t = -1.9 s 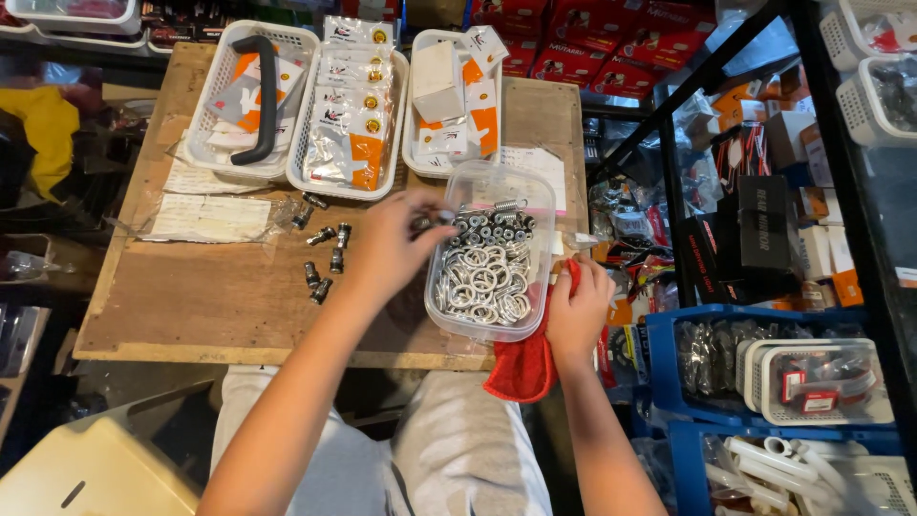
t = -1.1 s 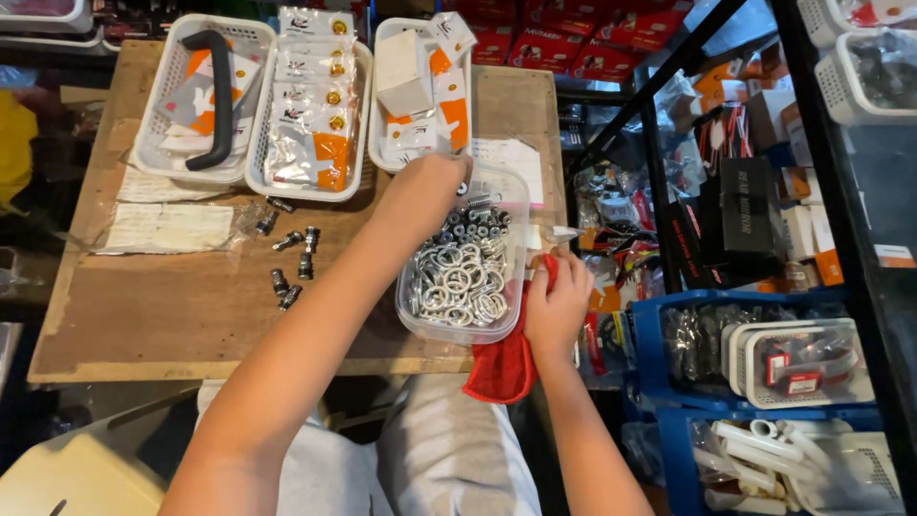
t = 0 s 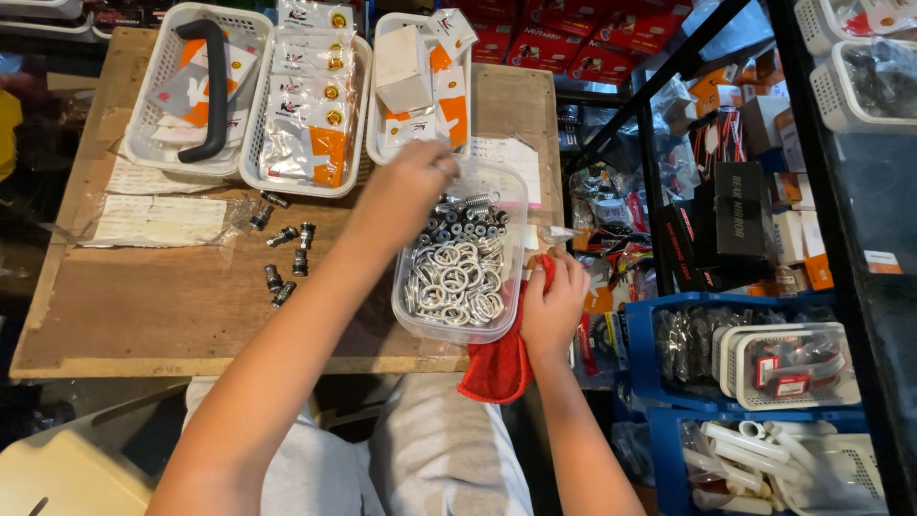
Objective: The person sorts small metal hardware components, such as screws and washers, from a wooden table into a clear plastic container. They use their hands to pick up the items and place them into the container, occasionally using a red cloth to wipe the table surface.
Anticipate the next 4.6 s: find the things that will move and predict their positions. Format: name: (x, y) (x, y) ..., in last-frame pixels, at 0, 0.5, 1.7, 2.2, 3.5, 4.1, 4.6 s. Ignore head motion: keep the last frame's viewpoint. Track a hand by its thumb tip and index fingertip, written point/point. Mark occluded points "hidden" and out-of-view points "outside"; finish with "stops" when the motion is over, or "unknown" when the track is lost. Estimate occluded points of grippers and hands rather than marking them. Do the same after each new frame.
small black and chrome metal fitting: (282, 236) hidden (352, 219) (354, 198) hidden hidden hidden
small black and chrome metal fitting: (307, 234) hidden (362, 203) hidden hidden hidden hidden
left hand: (446, 169)/(449, 173) (350, 222)/(347, 216) (370, 217)/(365, 191) (456, 190)/(458, 186) (368, 217)/(372, 208) (440, 220)/(448, 209) (459, 226)/(447, 218)

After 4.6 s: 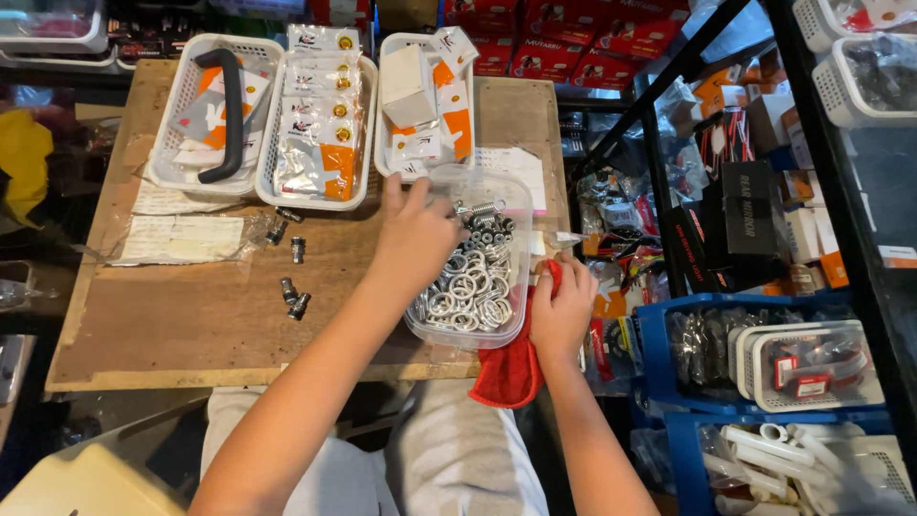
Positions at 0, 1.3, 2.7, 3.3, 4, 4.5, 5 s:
small black and chrome metal fitting: (289, 214) (289, 214) (289, 214) (289, 214) (289, 214) (296, 221) (425, 204)
small black and chrome metal fitting: (277, 231) (277, 231) (266, 246) (452, 202) hidden hidden hidden
left hand: (467, 232)/(454, 225) (442, 221)/(449, 212) (276, 250)/(263, 242) (458, 212)/(448, 194) (308, 254)/(295, 229) (306, 231)/(286, 226) (432, 214)/(426, 195)

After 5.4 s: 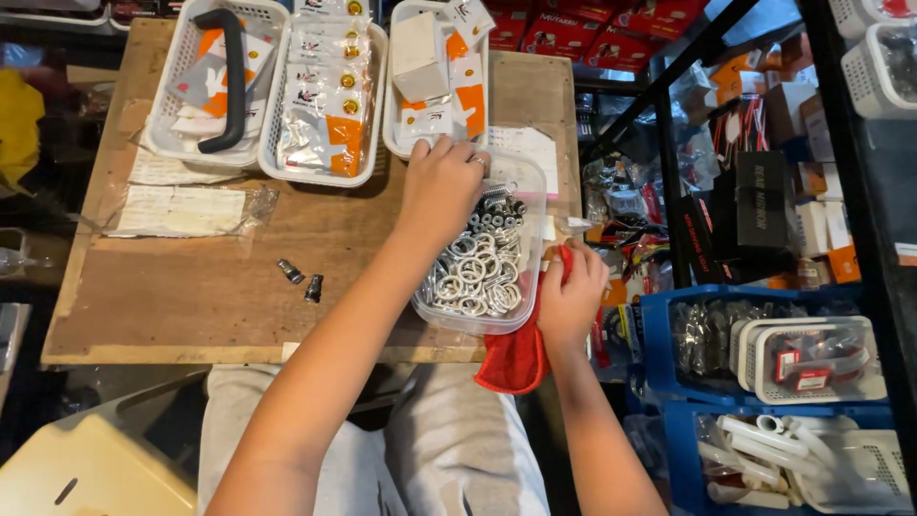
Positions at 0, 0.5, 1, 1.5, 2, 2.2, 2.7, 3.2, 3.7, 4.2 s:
small black and chrome metal fitting: (289, 271) (289, 271) (289, 271) (292, 278) (299, 282) (298, 286) (302, 279) (301, 289) (319, 293) (337, 273)
small black and chrome metal fitting: (314, 288) (314, 288) (314, 288) (314, 288) (309, 294) (306, 292) (316, 287) (317, 293) (329, 299) (351, 281)
left hand: (483, 183)/(479, 169) (399, 210)/(396, 202) (300, 302)/(253, 262) (291, 292)/(283, 273) (326, 305)/(291, 276) (318, 300)/(297, 280) (324, 295)/(313, 280) (319, 304)/(291, 281) (324, 309)/(313, 286) (341, 294)/(345, 268)

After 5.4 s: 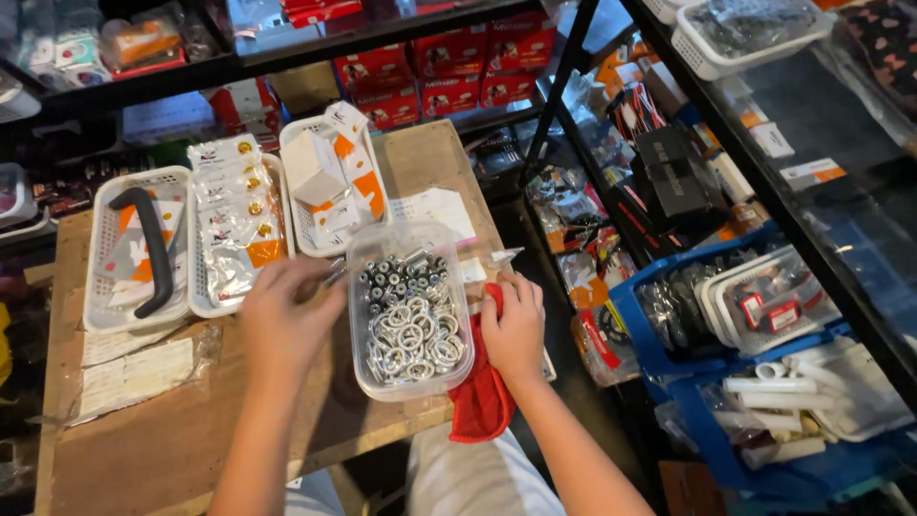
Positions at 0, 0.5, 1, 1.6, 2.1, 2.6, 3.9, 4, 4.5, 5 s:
clear plastic container of metal hardware: (410, 310) (410, 310) (410, 310) (410, 310) (410, 310) (410, 310) (482, 354) (471, 359) (467, 349) (475, 337)
red cloth: (481, 396) (481, 396) (483, 397) (479, 393) (335, 425) (349, 402) (434, 283) (455, 276) (388, 311) (397, 382)
left hand: (344, 286)/(332, 270) (385, 260)/(376, 244) (304, 384)/(301, 374) (304, 395)/(304, 381) (293, 414)/(305, 398) (354, 430)/(366, 412) (425, 216)/(466, 251) (447, 223)/(484, 259) (347, 275)/(383, 285) (470, 425)/(451, 395)
right hand: (486, 298)/(492, 289) (486, 299)/(493, 288) (488, 302)/(493, 294) (481, 421)/(487, 424) outside/(180, 481) (371, 428)/(375, 377) (544, 287)/(550, 338) (517, 293)/(532, 339) (517, 292)/(523, 335) (485, 396)/(472, 400)

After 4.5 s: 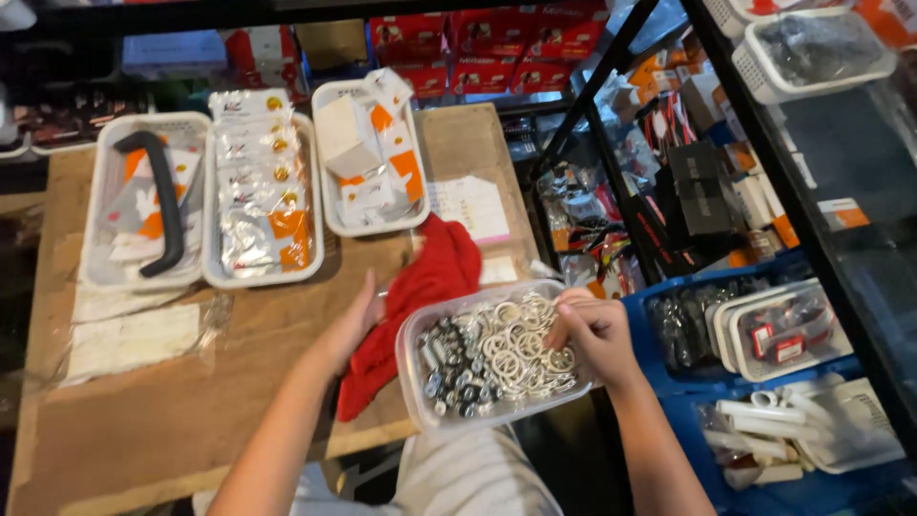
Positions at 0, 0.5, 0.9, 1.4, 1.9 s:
clear plastic container of metal hardware: (496, 357) (511, 350) (492, 265) (494, 194) (478, 186)
red cloth: (413, 304) (410, 378) (426, 360) (390, 379) (384, 356)
left hand: (380, 264)/(408, 275) (486, 433)/(468, 398) (493, 439)/(473, 398) (400, 433)/(370, 395) (434, 431)/(385, 385)
right hand: (557, 305)/(556, 349) (515, 411)/(499, 413) (489, 298)/(480, 307) (483, 209)/(476, 220) (487, 299)/(519, 270)

